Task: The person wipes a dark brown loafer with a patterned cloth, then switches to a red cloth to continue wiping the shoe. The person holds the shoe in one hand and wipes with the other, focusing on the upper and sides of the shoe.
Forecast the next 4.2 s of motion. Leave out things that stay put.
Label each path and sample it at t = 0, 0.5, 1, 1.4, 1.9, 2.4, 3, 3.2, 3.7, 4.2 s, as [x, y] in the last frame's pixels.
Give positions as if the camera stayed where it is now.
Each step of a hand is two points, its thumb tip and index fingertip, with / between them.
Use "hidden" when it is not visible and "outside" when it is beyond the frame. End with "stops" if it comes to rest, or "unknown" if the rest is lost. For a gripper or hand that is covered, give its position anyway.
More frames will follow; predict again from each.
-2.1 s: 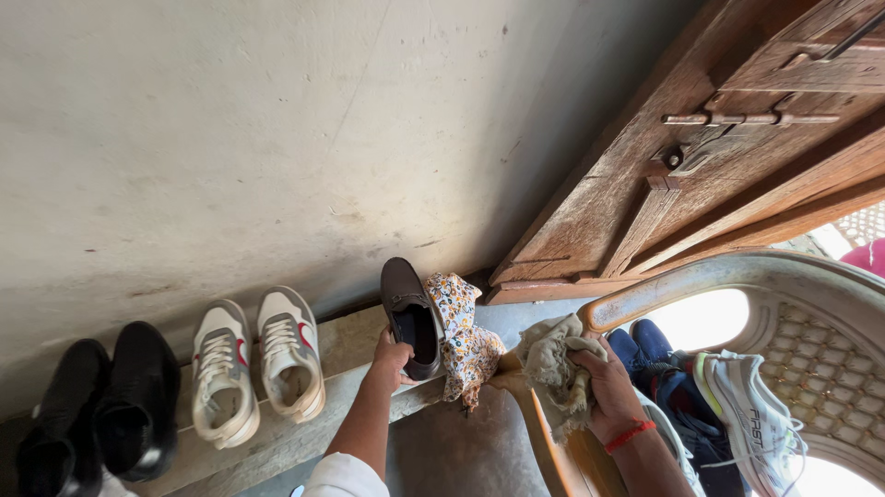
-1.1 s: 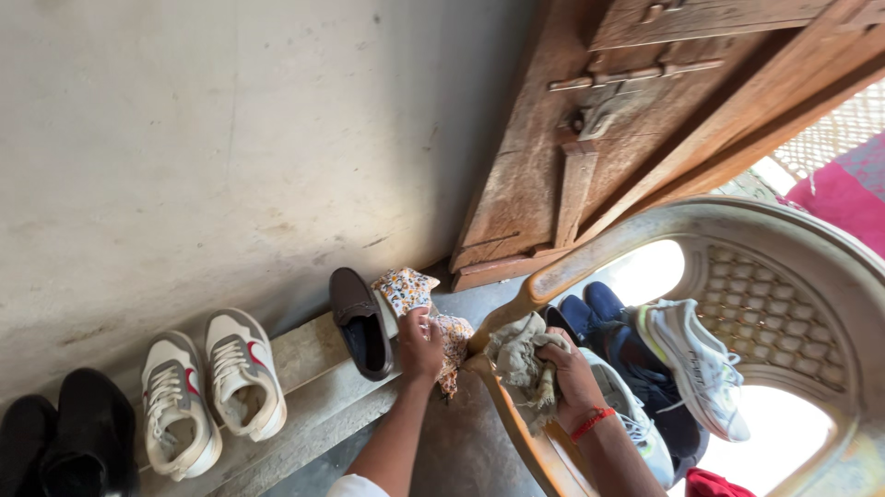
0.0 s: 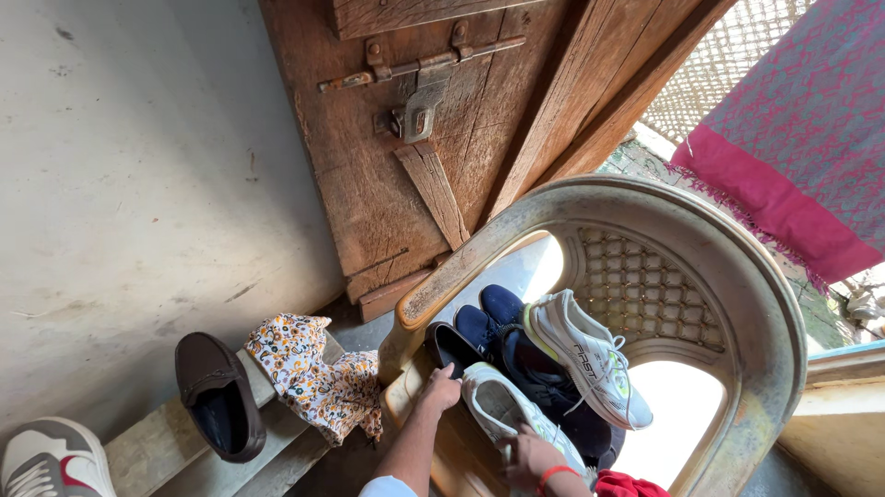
dark brown loafer: [452, 355] [465, 372] [436, 427] [409, 441] outside outside outside outside outside outside
crumpled grey-beige cloth: [520, 465] [540, 453] [528, 464] [533, 489] outside outside outside outside outside [231, 471]
white running shoe with lime accents: [520, 420] [518, 405] [513, 407] [488, 429] outside stops
left hand: [461, 378]/[453, 360] [465, 378]/[448, 362] [418, 410]/[409, 395] [387, 405]/[385, 385] [348, 421]/[351, 395] outside/[260, 466] outside outside [151, 490]/[210, 430] [208, 449]/[241, 406]
right hand: [503, 474]/[495, 442] [527, 423]/[522, 412] [506, 435]/[509, 414] [508, 451]/[507, 425] [417, 474]/[444, 405] [378, 421]/[390, 398] [244, 441]/[268, 419] [223, 454]/[284, 376] outside/[178, 428] [227, 451]/[216, 406]

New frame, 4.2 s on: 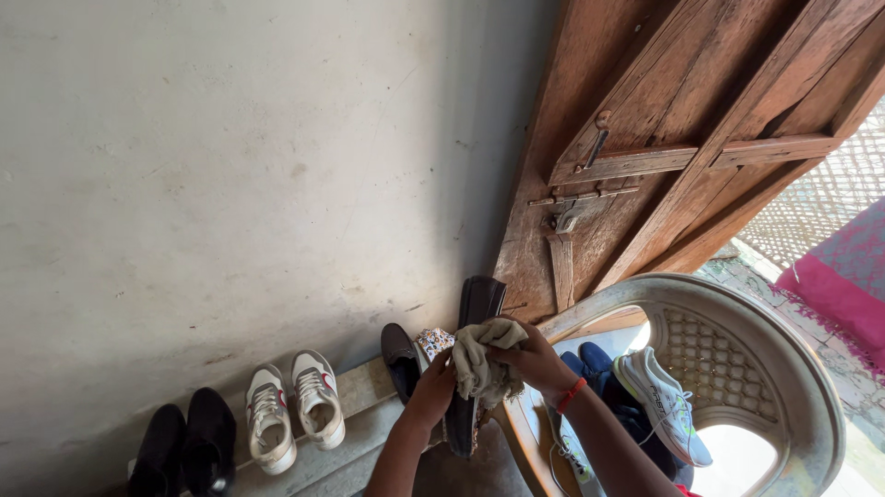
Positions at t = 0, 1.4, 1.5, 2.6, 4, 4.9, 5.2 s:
dark brown loafer: [472, 362] [465, 328] [464, 332] [425, 378] [431, 369] [439, 362] [438, 355]
crumpled grey-beige cloth: [485, 359] [390, 347] [392, 351] [420, 330] [414, 285] [405, 274] [415, 318]
left hand: [458, 357]/[463, 347] [393, 362]/[387, 323] [401, 364]/[393, 328] [427, 342]/[426, 315] [429, 290]/[419, 268] [421, 274]/[412, 256] [426, 330]/[422, 297]
right hand: [487, 349]/[481, 331] [465, 339]/[479, 324] [470, 328]/[471, 319] [467, 305]/[431, 321] [408, 347]/[425, 317] [401, 365]/[425, 316] [425, 352]/[441, 308]

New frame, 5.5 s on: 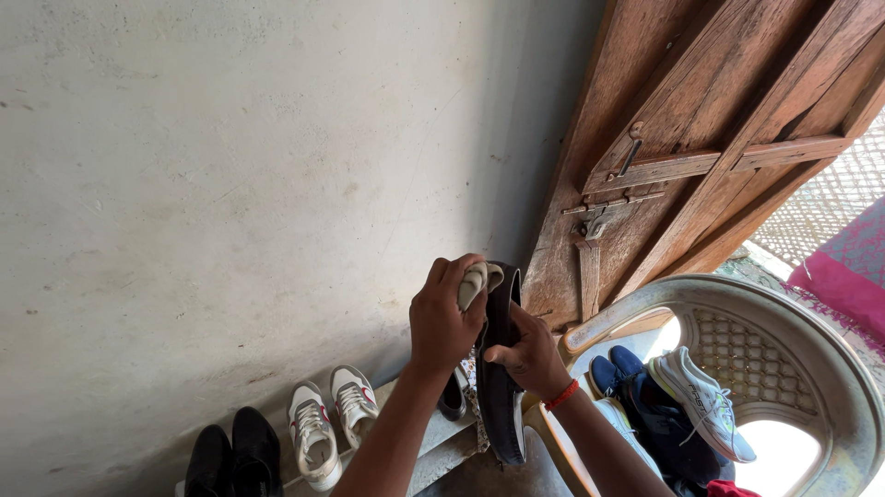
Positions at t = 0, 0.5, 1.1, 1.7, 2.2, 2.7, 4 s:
dark brown loafer: [501, 364] [510, 353] [504, 350] [493, 356] [491, 353] [500, 328] [496, 327]
crumpled grey-beige cloth: [477, 283] [497, 351] [503, 300] [493, 276] [487, 265] [499, 316] [488, 287]
left hand: [482, 288]/[476, 260] [509, 357]/[510, 327] [517, 296]/[506, 279] [507, 275]/[489, 253] [500, 266]/[481, 244] [515, 316]/[498, 291] [502, 291]/[489, 267]
right hand: [490, 362]/[488, 313] [513, 345]/[504, 304] [512, 327]/[504, 305] [510, 314]/[484, 289] [502, 325]/[484, 302] [528, 304]/[497, 261] [523, 292]/[491, 256]

